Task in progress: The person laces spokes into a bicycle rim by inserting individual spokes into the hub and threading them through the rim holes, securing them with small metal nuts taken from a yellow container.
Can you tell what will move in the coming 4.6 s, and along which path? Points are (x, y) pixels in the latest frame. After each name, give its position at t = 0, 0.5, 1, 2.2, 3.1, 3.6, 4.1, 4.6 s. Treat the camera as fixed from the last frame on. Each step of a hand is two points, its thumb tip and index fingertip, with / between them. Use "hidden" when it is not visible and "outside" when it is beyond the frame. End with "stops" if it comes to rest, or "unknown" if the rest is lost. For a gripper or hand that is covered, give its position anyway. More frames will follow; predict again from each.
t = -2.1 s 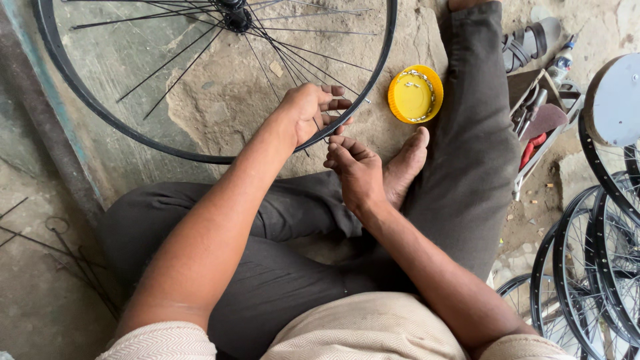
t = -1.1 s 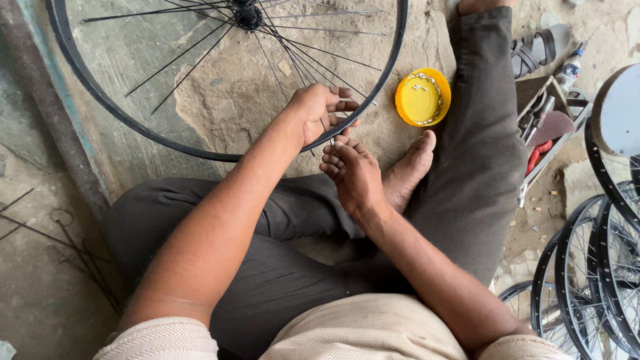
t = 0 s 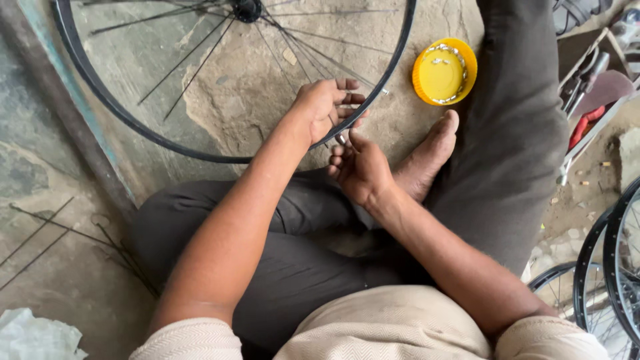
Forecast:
black bicycle wheel with hub and spokes: (243, 20) (249, 16) (247, 20) (249, 29) (258, 29) (235, 16) (240, 13) (240, 16)
left hand: (346, 94)/(357, 87) (349, 100)/(358, 93) (347, 99)/(357, 93) (311, 191)/(292, 145) (290, 182)/(291, 175) (291, 182)/(293, 170) (283, 180)/(287, 156) (287, 143)/(284, 153)
right hand: (352, 135)/(345, 143) (346, 139)/(342, 143) (346, 139)/(342, 144) (359, 170)/(345, 155) (365, 166)/(343, 153) (358, 161)/(332, 149) stops

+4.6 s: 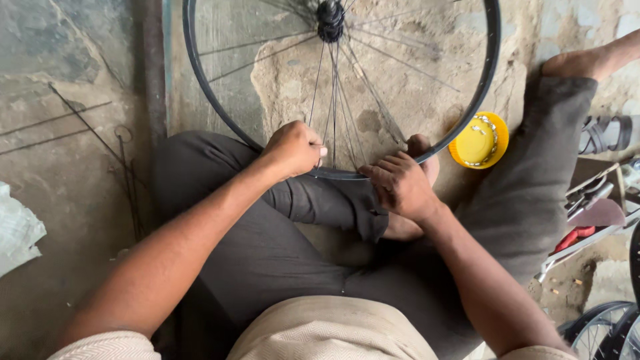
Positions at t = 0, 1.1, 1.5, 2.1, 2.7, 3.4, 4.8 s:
black bicycle wheel with hub and spokes: (336, 35) (317, 79) (331, 101) (327, 91) (321, 32) (369, 43) (340, 15)
left hand: (325, 149)/(319, 156) (311, 125)/(321, 121) (317, 121)/(318, 121) (324, 137)/(324, 131) (308, 166)/(306, 167) outside (355, 56)/(339, 37)
right hand: (377, 186)/(361, 170) (341, 165)/(342, 153) (343, 162)/(344, 151) (346, 161)/(351, 155) (376, 180)/(369, 165) (423, 175)/(440, 161) (366, 136)/(366, 122)

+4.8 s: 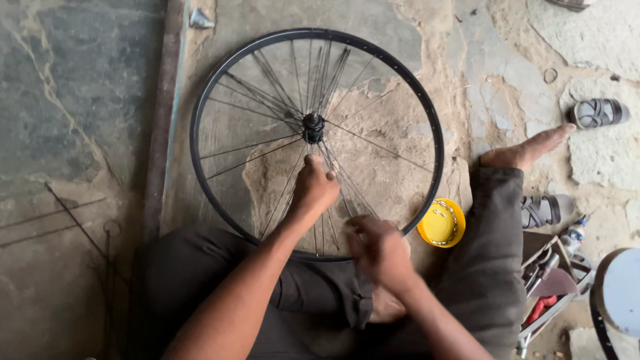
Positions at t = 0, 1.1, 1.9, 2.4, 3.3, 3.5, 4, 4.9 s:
black bicycle wheel with hub and spokes: (316, 138) (311, 142) (298, 129) (300, 135) (327, 141) (329, 140) (327, 141) (325, 144)
small silver spoke nut: hidden hidden hidden hidden hidden hidden (449, 210) (436, 212)
left hand: (330, 167)/(316, 153) (334, 170)/(337, 163) (355, 178)/(362, 176) (366, 199)/(371, 201) (381, 206)/(383, 211) (382, 208)/(386, 211) (380, 207)/(383, 210) (377, 208)/(380, 209)
right hand: (349, 237)/(348, 225) (372, 163)/(378, 154) (420, 230)/(413, 234) (425, 229)/(431, 226) (436, 214)/(437, 214) (432, 219)/(434, 220) (460, 217)/(457, 211) (416, 228)/(417, 222)

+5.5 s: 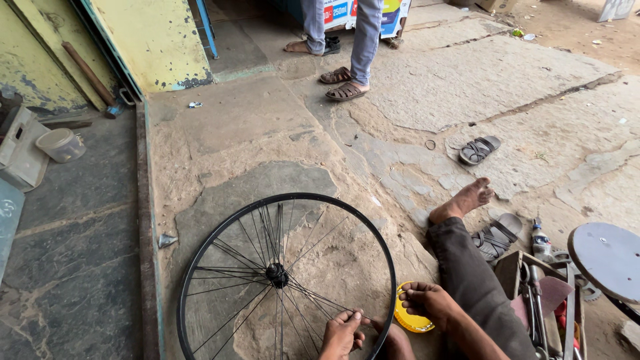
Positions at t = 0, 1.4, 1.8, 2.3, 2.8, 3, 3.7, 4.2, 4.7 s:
black bicycle wheel with hub and spokes: (284, 283) (286, 285) (286, 286) (277, 294) (269, 288) (279, 306) (275, 310) (272, 304) (269, 299)
small silver spoke nut: (402, 290) (421, 264) (427, 262) hidden hidden hidden (385, 341) stops
left hand: (359, 313)/(362, 313) (345, 298)/(348, 296) (341, 298)/(346, 300) (342, 321)/(349, 322) (337, 303)/(344, 305) (347, 318)/(353, 318) (366, 334)/(368, 340) stops
right hand: (410, 291)/(403, 289) (426, 262)/(417, 263) (431, 264)/(426, 261) (413, 295)/(410, 294) (395, 288)/(393, 282) (404, 313)/(400, 308) (385, 342)/(389, 329) (385, 347)/(390, 335) (386, 347)/(391, 335)

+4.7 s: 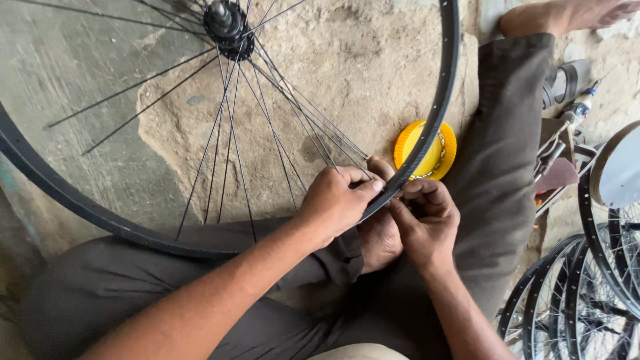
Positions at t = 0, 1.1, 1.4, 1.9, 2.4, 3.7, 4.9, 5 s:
black bicycle wheel with hub and spokes: (225, 50) (253, 61) (252, 69) (250, 66) (251, 70) (242, 90) (240, 58) (240, 55)
small silver spoke nut: hidden hidden hidden hidden hidden (354, 207) (372, 214) (371, 214)
left hand: (382, 183)/(378, 188) (396, 191)/(387, 200) (392, 193)/(390, 197) (392, 196)/(386, 199) (389, 195)/(386, 198) (360, 177)/(351, 177) (364, 195)/(353, 198) (368, 194)/(351, 196)
right hand: (391, 200)/(407, 190) (443, 197)/(445, 187) (451, 190)/(446, 182) (442, 194)/(436, 182) (446, 184)/(430, 181) (371, 213)/(377, 212) (363, 210)/(365, 204) (362, 211)/(363, 204)

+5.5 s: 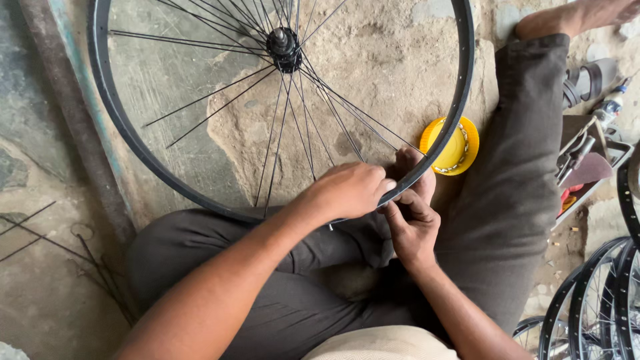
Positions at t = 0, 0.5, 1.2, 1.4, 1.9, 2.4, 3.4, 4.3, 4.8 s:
black bicycle wheel with hub and spokes: (283, 62) (280, 65) (282, 64) (281, 65) (296, 67) (304, 64) (314, 65) (311, 81) (308, 85)
small silver spoke nut: (391, 202) (393, 203) (357, 215) (357, 215) hidden hidden hidden hidden hidden
left hand: (388, 186)/(375, 191) (385, 189)/(376, 189) (278, 52)/(252, 31) (275, 38)/(269, 32) (276, 39)/(270, 28) (325, 87)/(324, 86) (352, 87)/(358, 97) (393, 158)/(399, 167) (405, 181)/(406, 181)
right hand: (384, 202)/(385, 198) (386, 203)/(389, 198) (412, 193)/(389, 171) (399, 203)/(380, 179) (314, 242)/(294, 219) (349, 86)/(340, 85) (399, 160)/(407, 153) (440, 130)/(444, 122) (475, 139)/(480, 134)

